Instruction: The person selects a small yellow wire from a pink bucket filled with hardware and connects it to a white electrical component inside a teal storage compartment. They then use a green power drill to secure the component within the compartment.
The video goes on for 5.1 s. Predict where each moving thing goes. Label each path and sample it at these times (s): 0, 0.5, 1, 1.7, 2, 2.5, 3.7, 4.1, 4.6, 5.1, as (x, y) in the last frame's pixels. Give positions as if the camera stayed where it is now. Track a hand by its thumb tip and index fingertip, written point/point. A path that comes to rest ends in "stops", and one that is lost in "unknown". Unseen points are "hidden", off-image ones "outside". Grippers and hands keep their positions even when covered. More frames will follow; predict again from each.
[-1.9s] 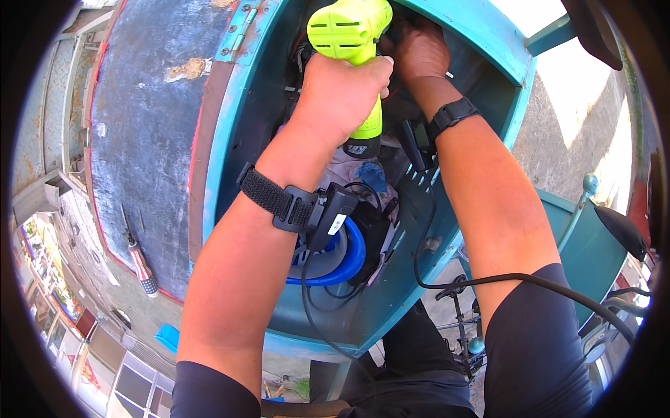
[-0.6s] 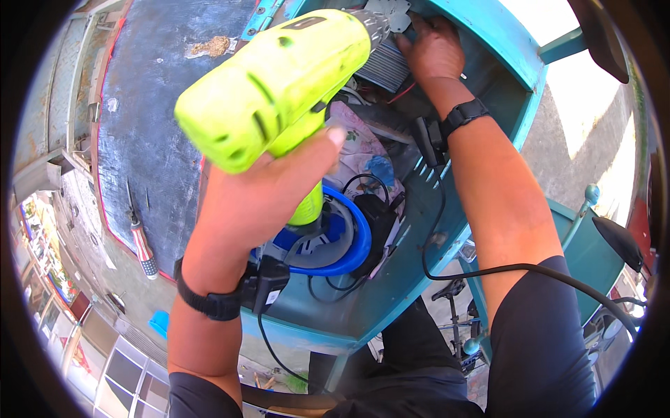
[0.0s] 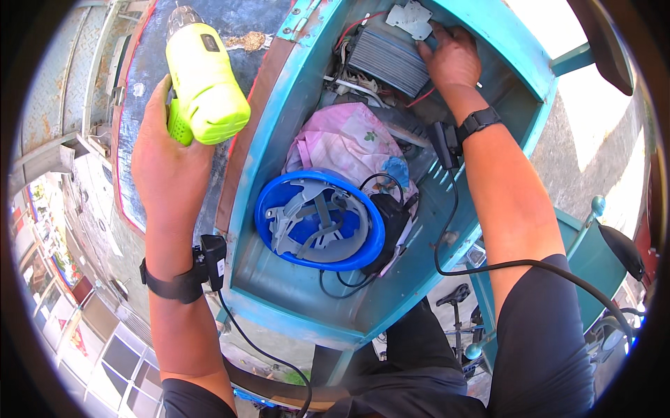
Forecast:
green power drill: (201, 89) (215, 75) (217, 74) (218, 75) (217, 75) (214, 121) (375, 42) stops
left hand: (210, 117)/(173, 78) (222, 106)/(182, 68) (221, 103)/(184, 68) (226, 101)/(185, 69) (219, 103)/(184, 68) (295, 138)/(292, 110) (411, 47)/(407, 47) stops

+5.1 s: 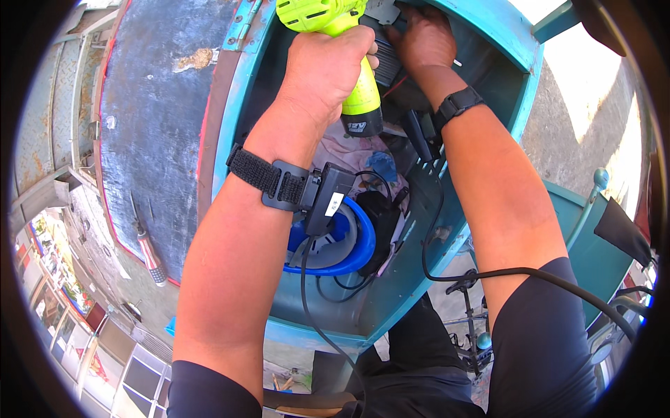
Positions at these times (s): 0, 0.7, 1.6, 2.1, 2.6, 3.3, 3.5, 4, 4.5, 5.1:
green power drill: (335, 31) (336, 33) (334, 39) (319, 43) (278, 77) (272, 167) (253, 186) (126, 192) (166, 154) (167, 153)
white electrical component: (382, 10) (382, 11) (383, 12) (381, 10) (369, 26) (364, 63) (354, 60) (374, 34) (381, 6) (378, 14)
small dark block: hidden hidden hidden (400, 28) (396, 46) (386, 80) (378, 79) (400, 47) (407, 16) (406, 19)
left hand: (372, 35)/(369, 33) (375, 34)/(371, 33) (374, 39)/(369, 38) (363, 39)/(360, 37) (331, 75)/(332, 68) (332, 153)/(332, 135) (312, 170)/(312, 148) (172, 202)/(128, 170) (192, 182)/(148, 152) (194, 186)/(149, 153)
right hand: (391, 30)/(401, 9) (390, 29)/(403, 7) (392, 30)/(405, 12) (388, 35)/(403, 12) (374, 52)/(390, 29) (362, 83)/(381, 79) (351, 82)/(371, 80) (384, 46)/(394, 42) (395, 15)/(406, 8) (391, 22)/(410, 12)

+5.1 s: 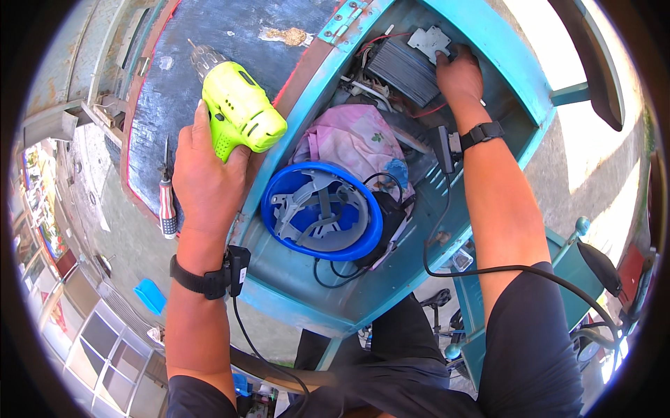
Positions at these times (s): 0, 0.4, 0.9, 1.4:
green power drill: (237, 107) (239, 108) (236, 113) (191, 164)
small dark block: (449, 53) (463, 77) (447, 152) (344, 306)
left hand: (239, 146)/(203, 103) (240, 143)/(205, 100) (248, 155)/(203, 117) (225, 300)/(194, 263)
right hand: (437, 52)/(454, 48) (446, 74)/(464, 68) (434, 160)/(447, 137) (328, 318)/(332, 291)

